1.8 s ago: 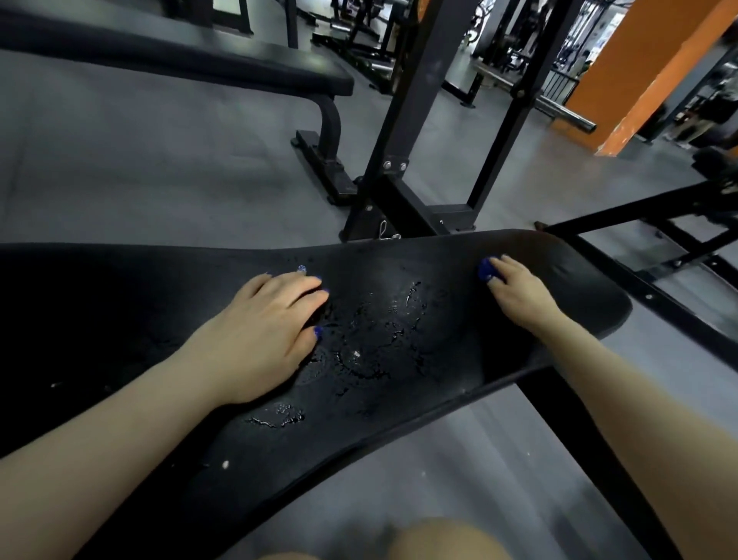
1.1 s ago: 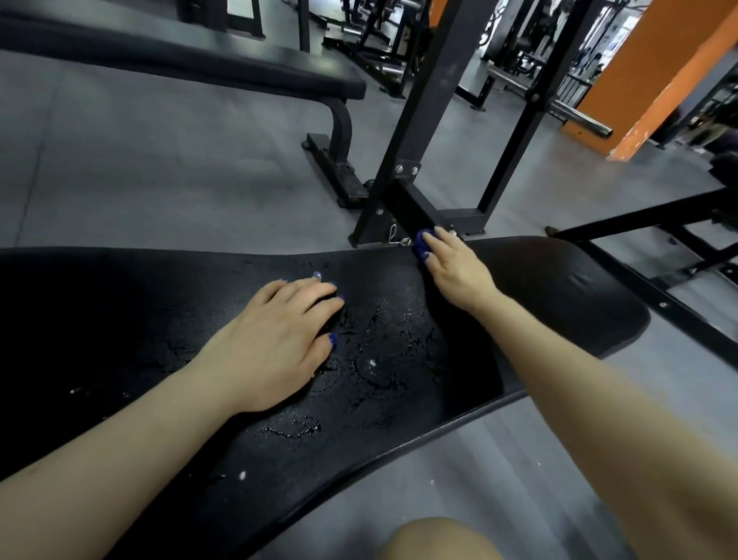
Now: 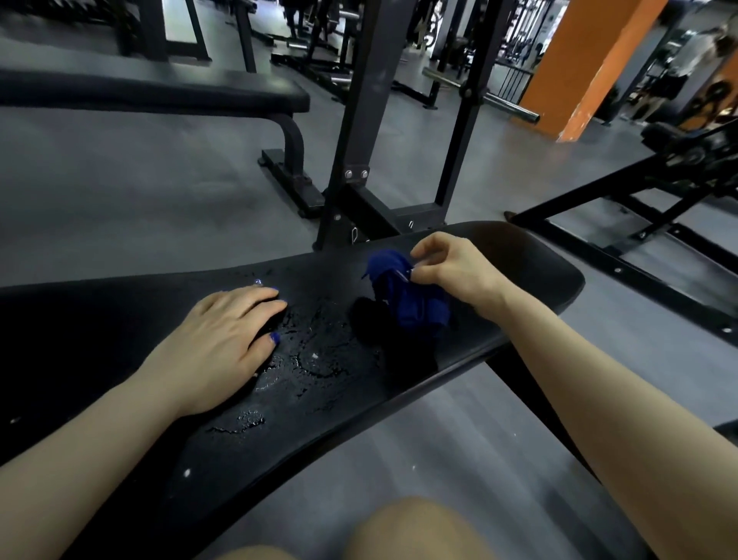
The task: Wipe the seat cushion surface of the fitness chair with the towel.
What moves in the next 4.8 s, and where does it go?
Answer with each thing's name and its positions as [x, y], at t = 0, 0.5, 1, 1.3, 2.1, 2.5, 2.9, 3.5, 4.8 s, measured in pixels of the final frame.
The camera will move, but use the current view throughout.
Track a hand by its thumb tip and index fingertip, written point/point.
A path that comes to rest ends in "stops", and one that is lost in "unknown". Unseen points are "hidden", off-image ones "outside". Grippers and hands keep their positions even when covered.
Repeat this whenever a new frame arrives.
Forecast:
blue towel: [408, 294] [382, 268] [399, 283] [386, 296] [364, 326] [289, 259] [372, 307] [278, 303] [67, 307]
left hand: [274, 330]/[283, 302] [274, 331]/[281, 303] [275, 331]/[284, 302] [275, 336]/[281, 300] [144, 409]/[168, 352] [141, 408]/[169, 350] [135, 411]/[168, 351] [133, 409]/[168, 347] [69, 426]/[102, 366]
right hand: [410, 276]/[411, 260] [381, 276]/[383, 249] [408, 290]/[390, 277] [385, 302]/[394, 298] [362, 339]/[367, 318] [284, 264]/[290, 260] [371, 313]/[382, 324] [278, 318]/[285, 296] [93, 319]/[75, 303]

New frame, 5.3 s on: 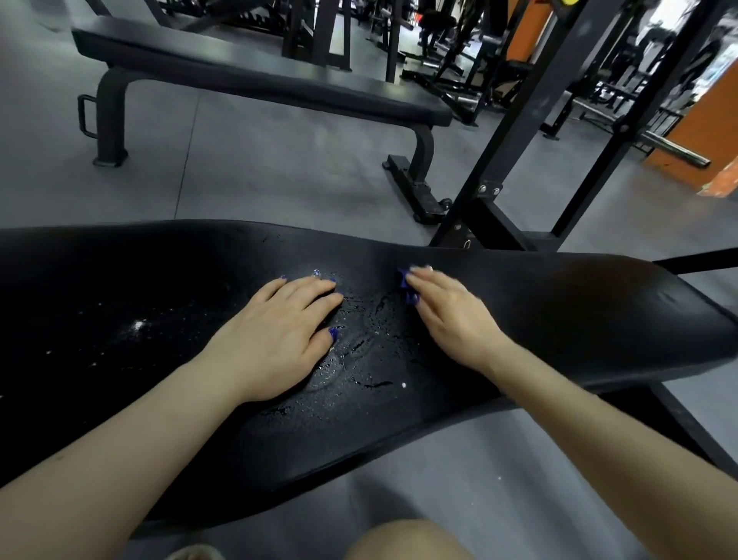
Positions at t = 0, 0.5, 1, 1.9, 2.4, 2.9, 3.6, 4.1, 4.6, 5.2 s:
blue towel: [409, 286] [398, 259] [459, 293] [361, 373] [336, 263] [308, 366] [306, 368] [256, 234] [313, 285] [269, 378]
left hand: [333, 327]/[340, 291] [333, 326]/[341, 291] [336, 327]/[340, 292] [265, 350]/[274, 303] [265, 347]/[275, 302] [265, 350]/[278, 302] [205, 360]/[222, 305] [201, 359]/[221, 311] [195, 365]/[224, 311] [209, 356]/[224, 304]
right hand: [420, 297]/[410, 276] [397, 268]/[402, 267] [461, 299]/[461, 297] [370, 385]/[393, 378] [337, 274]/[343, 265] [325, 383]/[310, 353] [303, 401]/[309, 361] [237, 237]/[255, 233] [317, 284]/[304, 273] [246, 393]/[278, 352]

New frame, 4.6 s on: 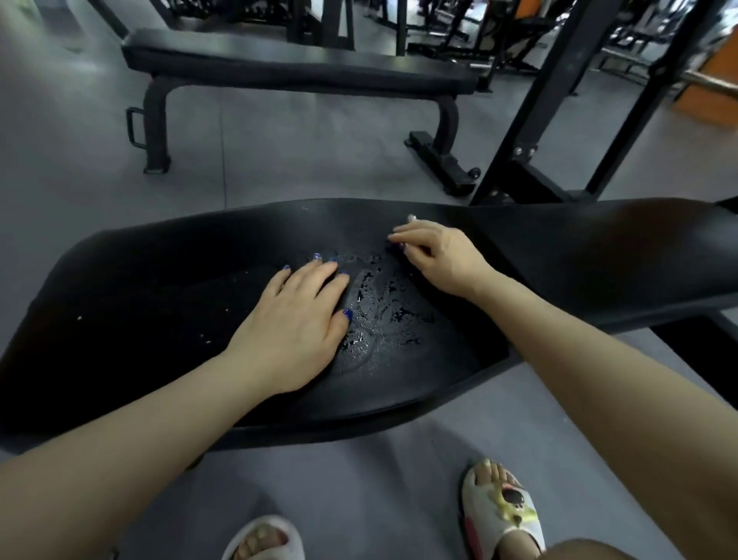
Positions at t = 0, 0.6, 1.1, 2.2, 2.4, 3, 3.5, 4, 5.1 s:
blue towel: [404, 246] [399, 316] [385, 326] [374, 287] [406, 290] [328, 338] [281, 213] [356, 281] [261, 352]
left hand: [348, 307]/[345, 270] [347, 304]/[345, 264] [273, 320]/[288, 283] [267, 320]/[290, 284] [267, 321]/[290, 285] [206, 353]/[234, 309] [210, 355]/[233, 312] [206, 354]/[233, 312] [133, 356]/[170, 317]
right hand: [409, 244]/[393, 237] [391, 326]/[396, 299] [381, 334]/[391, 328] [376, 294]/[372, 275] [406, 295]/[408, 274] [324, 349]/[325, 317] [284, 220]/[285, 209] [350, 293]/[358, 276] [263, 377]/[270, 343]

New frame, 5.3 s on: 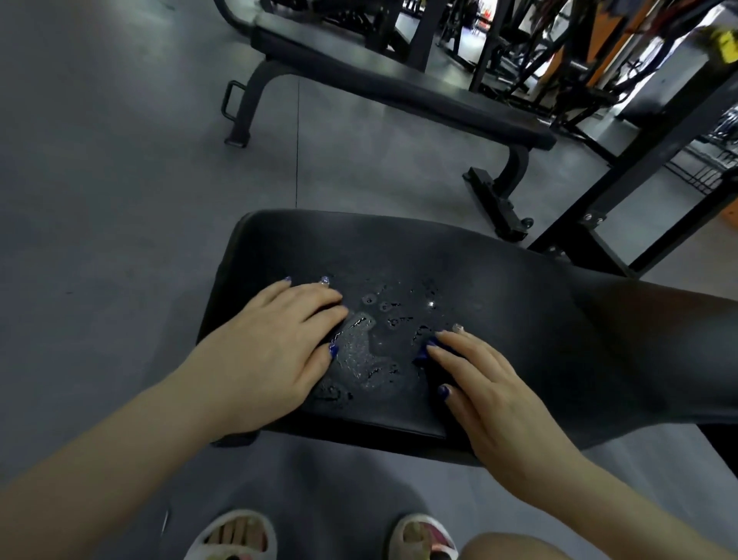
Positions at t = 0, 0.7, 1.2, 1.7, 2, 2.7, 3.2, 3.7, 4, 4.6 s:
blue towel: [429, 359] [424, 255] [309, 236] [383, 273] [397, 308] [332, 384] [339, 275] [370, 341] [392, 370] [316, 288]
left hand: [330, 343]/[342, 312] [329, 343]/[342, 312] [325, 345]/[340, 313] [325, 344]/[340, 313] [327, 343]/[341, 313] [270, 358]/[293, 315] [272, 356]/[294, 317] [272, 359]/[294, 312] [233, 377]/[259, 311] [233, 379]/[259, 314]
right hand: [442, 382]/[427, 348] [430, 264]/[418, 250] [317, 241]/[303, 229] [395, 279]/[382, 265] [405, 318]/[392, 300] [354, 392]/[330, 372] [351, 283]/[339, 272] [389, 354]/[365, 331] [404, 381]/[381, 356] [326, 298]/[314, 281]

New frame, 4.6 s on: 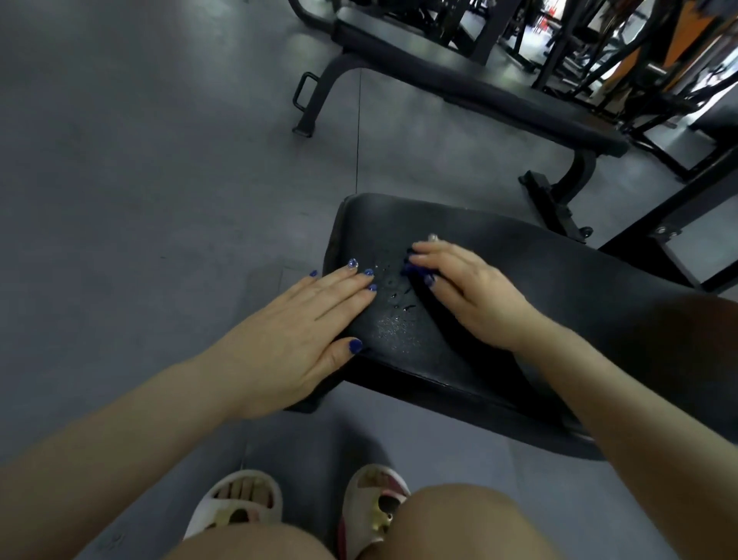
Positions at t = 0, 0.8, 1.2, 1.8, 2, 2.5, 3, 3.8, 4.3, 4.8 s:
blue towel: [416, 269] [389, 264] [370, 318] [405, 229] [352, 206] [391, 256] [411, 258] [366, 281] [325, 321] [393, 343]
left hand: [359, 338]/[372, 286] [336, 244]/[356, 219] [338, 245]/[357, 218] [304, 343]/[340, 308] [303, 345]/[337, 306] [313, 318]/[343, 284] [328, 263]/[355, 241] [320, 260]/[354, 239] [330, 264]/[356, 239] [355, 298]/[374, 262]
right hand: [428, 278]/[412, 263] [400, 275]/[384, 259] [392, 336]/[363, 317] [413, 236]/[398, 226] [360, 205]/[346, 198] [408, 269]/[385, 253] [421, 265]/[406, 250] [383, 287]/[359, 275] [338, 342]/[318, 319] [399, 372]/[391, 334]

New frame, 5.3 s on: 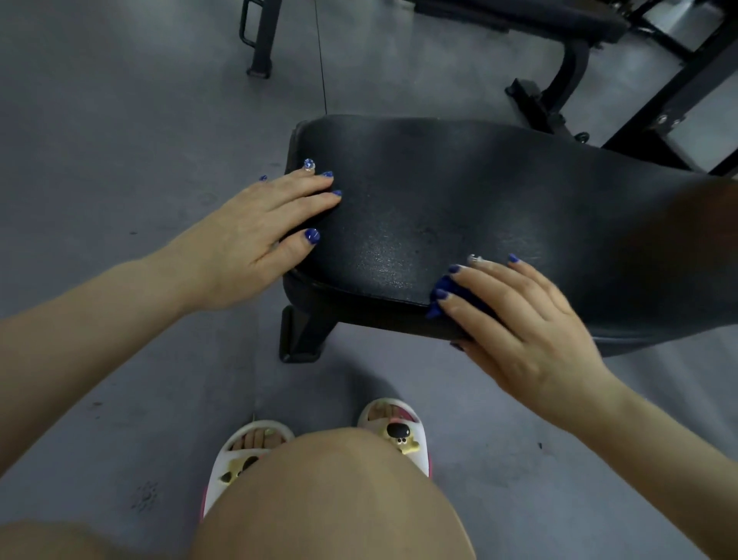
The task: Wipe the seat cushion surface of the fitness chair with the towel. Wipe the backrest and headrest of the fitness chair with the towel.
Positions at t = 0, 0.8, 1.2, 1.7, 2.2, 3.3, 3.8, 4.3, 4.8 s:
blue towel: [458, 300] [549, 335] outside hidden outside hidden hidden hidden hidden
left hand: [311, 228]/[335, 192] [531, 323]/[537, 288] [686, 311]/[734, 300] unknown
right hand: [457, 323]/[448, 284] [538, 355]/[567, 326] [727, 352]/outside unknown

